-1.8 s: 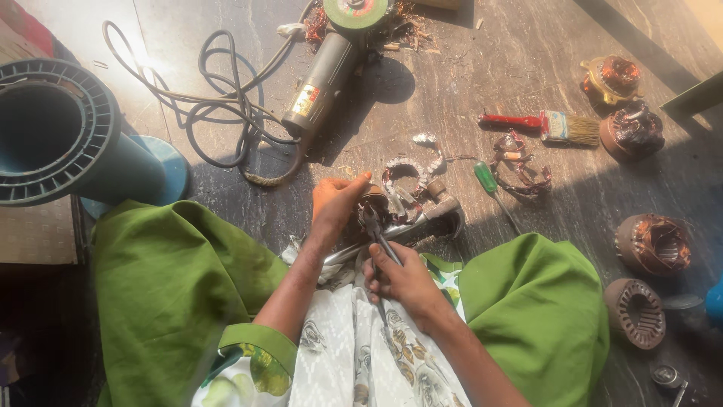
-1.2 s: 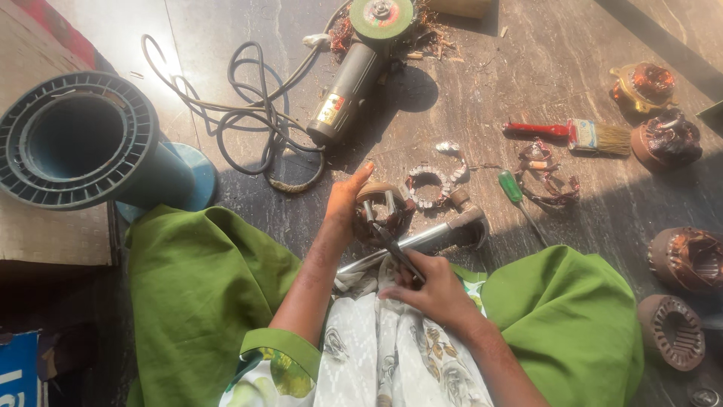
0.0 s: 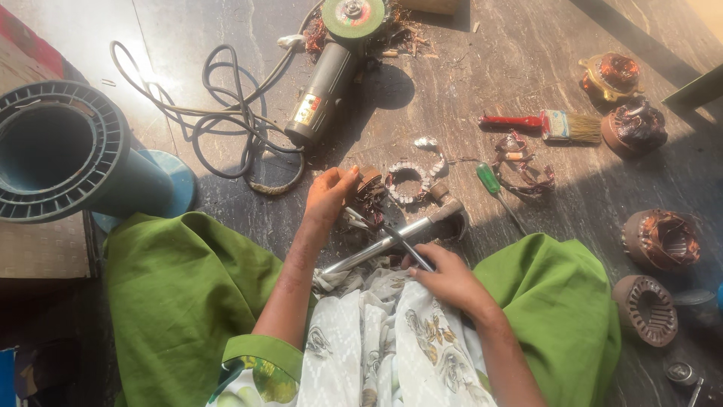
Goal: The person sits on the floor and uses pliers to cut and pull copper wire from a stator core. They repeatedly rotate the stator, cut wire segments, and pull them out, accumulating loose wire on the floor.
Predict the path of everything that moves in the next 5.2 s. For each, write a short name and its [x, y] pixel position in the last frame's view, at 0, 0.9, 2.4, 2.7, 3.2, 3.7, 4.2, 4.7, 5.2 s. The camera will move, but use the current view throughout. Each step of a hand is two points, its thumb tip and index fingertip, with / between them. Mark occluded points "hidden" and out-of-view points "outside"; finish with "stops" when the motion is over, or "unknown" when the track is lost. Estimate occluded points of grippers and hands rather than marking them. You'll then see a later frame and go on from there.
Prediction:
stator core with copper windings: [364, 192] [359, 193] [363, 203] [366, 204] [366, 205] [366, 213] [374, 209] [362, 223] [366, 209]
metal pliers: [402, 242] [399, 232] [386, 229] [392, 227] [390, 226] [388, 237] [393, 238] [385, 257] [386, 253]
left hand: [357, 169]/[357, 185] [341, 165]/[356, 174] [347, 167]/[354, 184] [362, 169]/[360, 184] [365, 169]/[365, 182] [365, 174]/[367, 188] [367, 168]/[379, 183] [376, 179]/[364, 201] [348, 164]/[353, 187]
right hand: [410, 269]/[406, 259] [399, 254]/[393, 253] [395, 244]/[389, 255] [396, 237]/[390, 252] [392, 237]/[377, 247] [369, 269]/[392, 268] [396, 262]/[401, 244] [411, 279]/[392, 257] [406, 285]/[398, 264]

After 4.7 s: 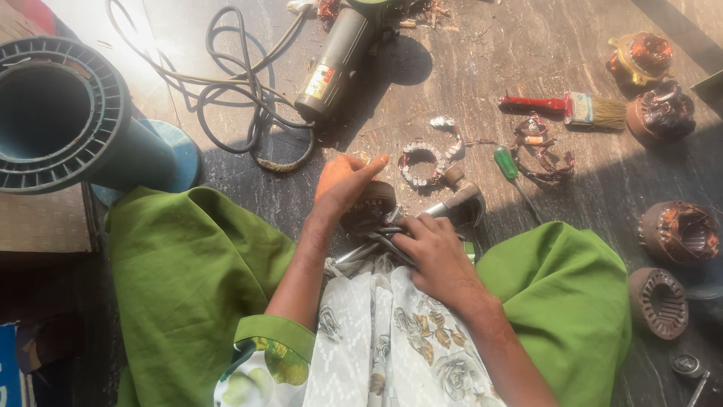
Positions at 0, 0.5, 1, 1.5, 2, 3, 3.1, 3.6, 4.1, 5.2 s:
stator core with copper windings: [369, 205] [374, 191] [375, 181] [367, 170] [376, 176] [378, 181] [378, 181] [376, 180] [376, 185] [369, 172]
metal pliers: [392, 241] [393, 236] [395, 211] [430, 203] [404, 200] [406, 211] [405, 211] [402, 211] [399, 221] [426, 202]
left hand: [385, 160]/[372, 183] [357, 143]/[360, 167] [382, 147]/[368, 154] [376, 143]/[361, 153] [390, 158]/[372, 164] [386, 150]/[380, 164] [387, 150]/[380, 164] [383, 153]/[381, 165] [384, 159]/[376, 171] [362, 141]/[361, 155]
right hand: [418, 264]/[399, 241] [413, 269]/[405, 249] [416, 242]/[406, 218] [431, 238]/[432, 209] [408, 237]/[395, 212] [409, 240]/[393, 220] [409, 240]/[393, 222] [408, 239]/[390, 233] [388, 234]/[393, 239] [424, 232]/[418, 225]

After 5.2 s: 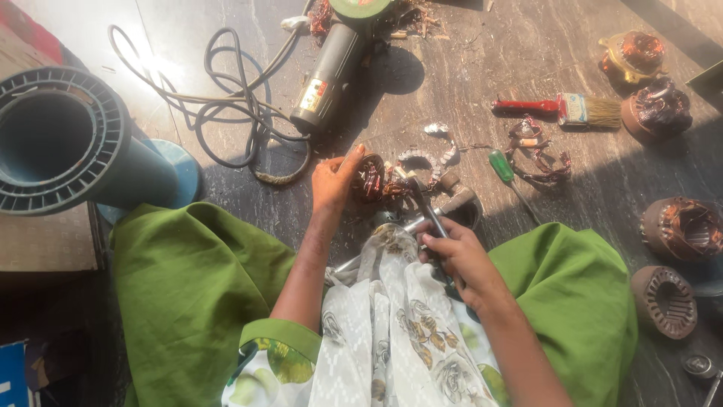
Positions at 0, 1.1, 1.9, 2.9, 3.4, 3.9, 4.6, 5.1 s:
stator core with copper windings: [368, 180] [376, 187] [378, 193] [376, 200] [377, 200] [376, 205] [364, 186] [372, 177]
metal pliers: [426, 208] [413, 224] [410, 228] [404, 226] [404, 228] [401, 232] [395, 224] [425, 207]
left hand: [360, 150]/[360, 164] [373, 157]/[374, 170] [384, 161]/[385, 176] [375, 162]/[370, 186] [379, 162]/[371, 189] [381, 169]/[368, 195] [351, 149]/[354, 171] [364, 151]/[368, 160]
right hand: [425, 238]/[419, 231] [418, 257]/[399, 235] [416, 258]/[401, 235] [405, 248]/[414, 232] [405, 252]/[407, 239] [394, 250]/[401, 250] [395, 246]/[407, 232] [425, 247]/[419, 237]

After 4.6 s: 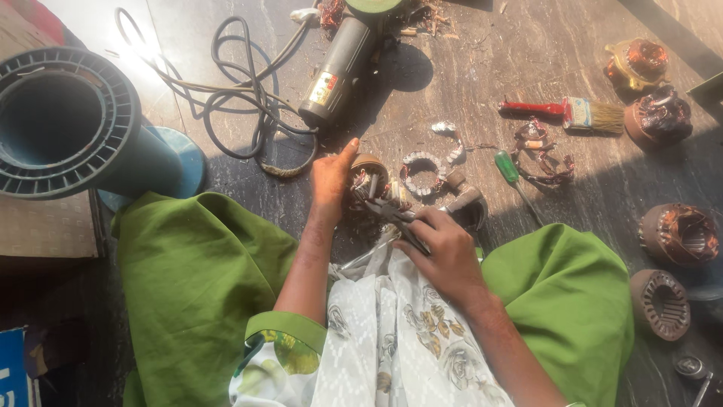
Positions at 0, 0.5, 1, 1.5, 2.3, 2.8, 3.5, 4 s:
stator core with copper windings: [366, 182] [375, 174] [366, 178] [373, 183] [377, 193] [377, 198] [371, 179] [374, 179]
metal pliers: [398, 222] [427, 205] [403, 242] [411, 227] [402, 220] [402, 226] [417, 206] [425, 211]
left hand: [355, 144]/[357, 167] [368, 147]/[371, 157] [361, 144]/[362, 158] [376, 153]/[369, 162] [385, 168]/[381, 176] [376, 165]/[374, 183] [360, 146]/[369, 164] [362, 153]/[366, 168]
right hand: [397, 243]/[409, 230] [426, 245]/[420, 235] [410, 272]/[397, 257] [415, 261]/[391, 230] [399, 237]/[392, 237] [408, 248]/[409, 229] [407, 238]/[415, 227] [412, 220]/[435, 183]

